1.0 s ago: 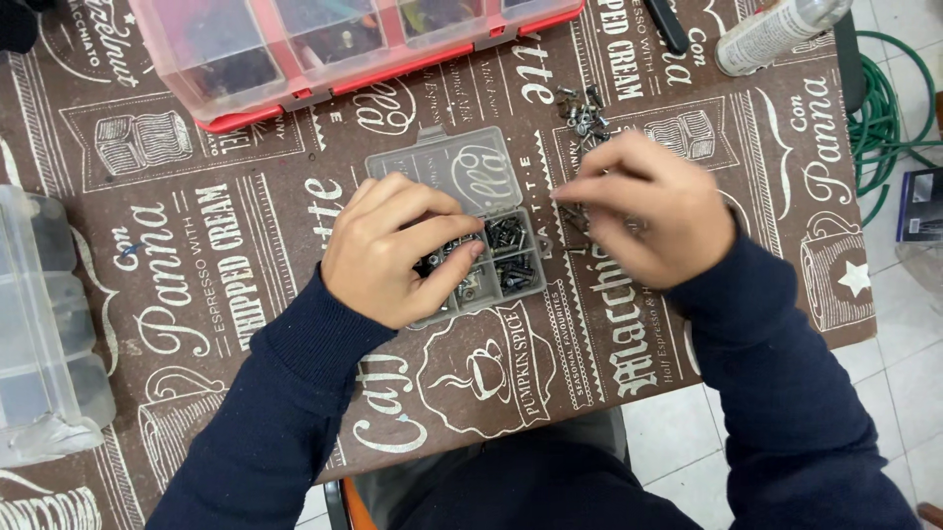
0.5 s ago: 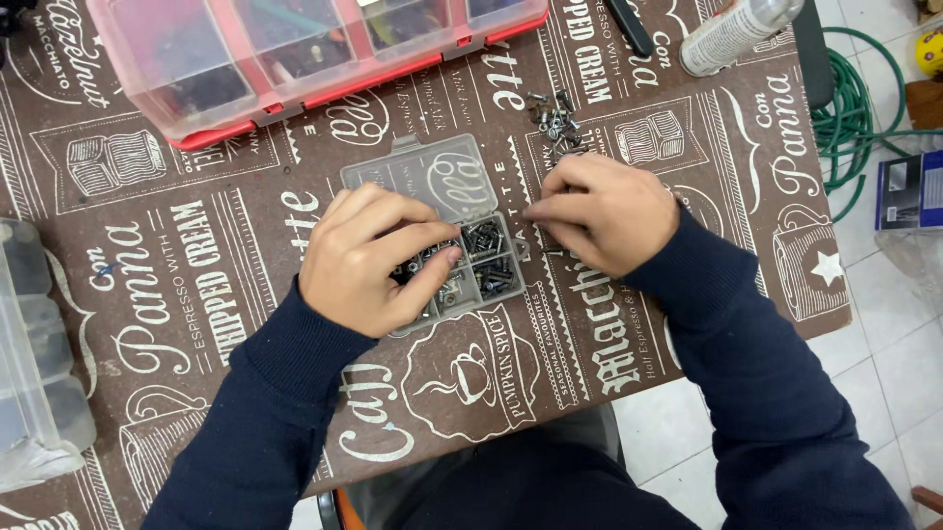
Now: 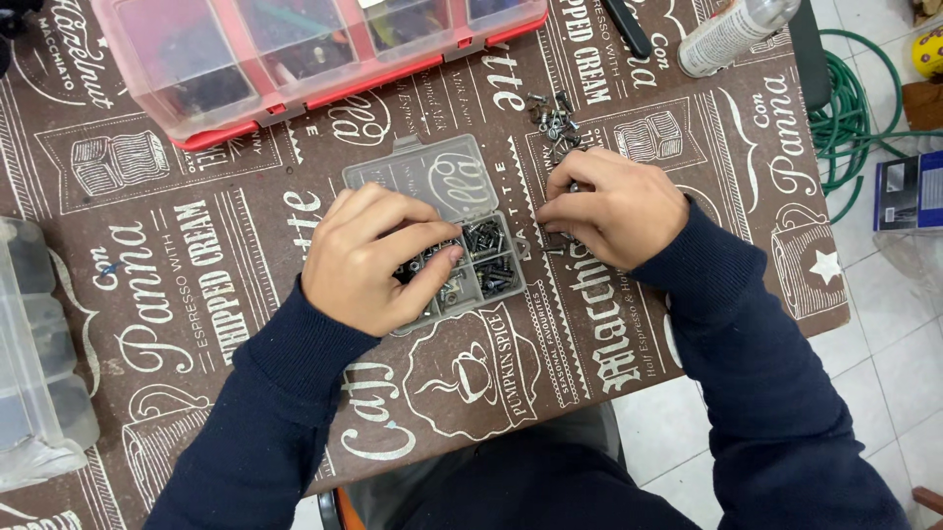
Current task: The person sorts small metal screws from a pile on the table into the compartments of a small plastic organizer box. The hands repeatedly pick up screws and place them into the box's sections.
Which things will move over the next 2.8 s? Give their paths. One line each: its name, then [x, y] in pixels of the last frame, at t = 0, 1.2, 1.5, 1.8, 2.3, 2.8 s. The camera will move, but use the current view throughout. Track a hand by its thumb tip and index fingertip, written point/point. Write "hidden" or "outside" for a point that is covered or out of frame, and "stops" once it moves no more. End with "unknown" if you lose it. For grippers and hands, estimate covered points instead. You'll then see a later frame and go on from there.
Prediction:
small dark metal screw: hidden [481, 318] [488, 319] [484, 284] [478, 229] hidden
right hand: [547, 215]/[551, 215] [497, 330]/[490, 343] [501, 327]/[502, 331] [517, 306]/[516, 317] [507, 234]/[491, 236] [569, 172]/[555, 165]

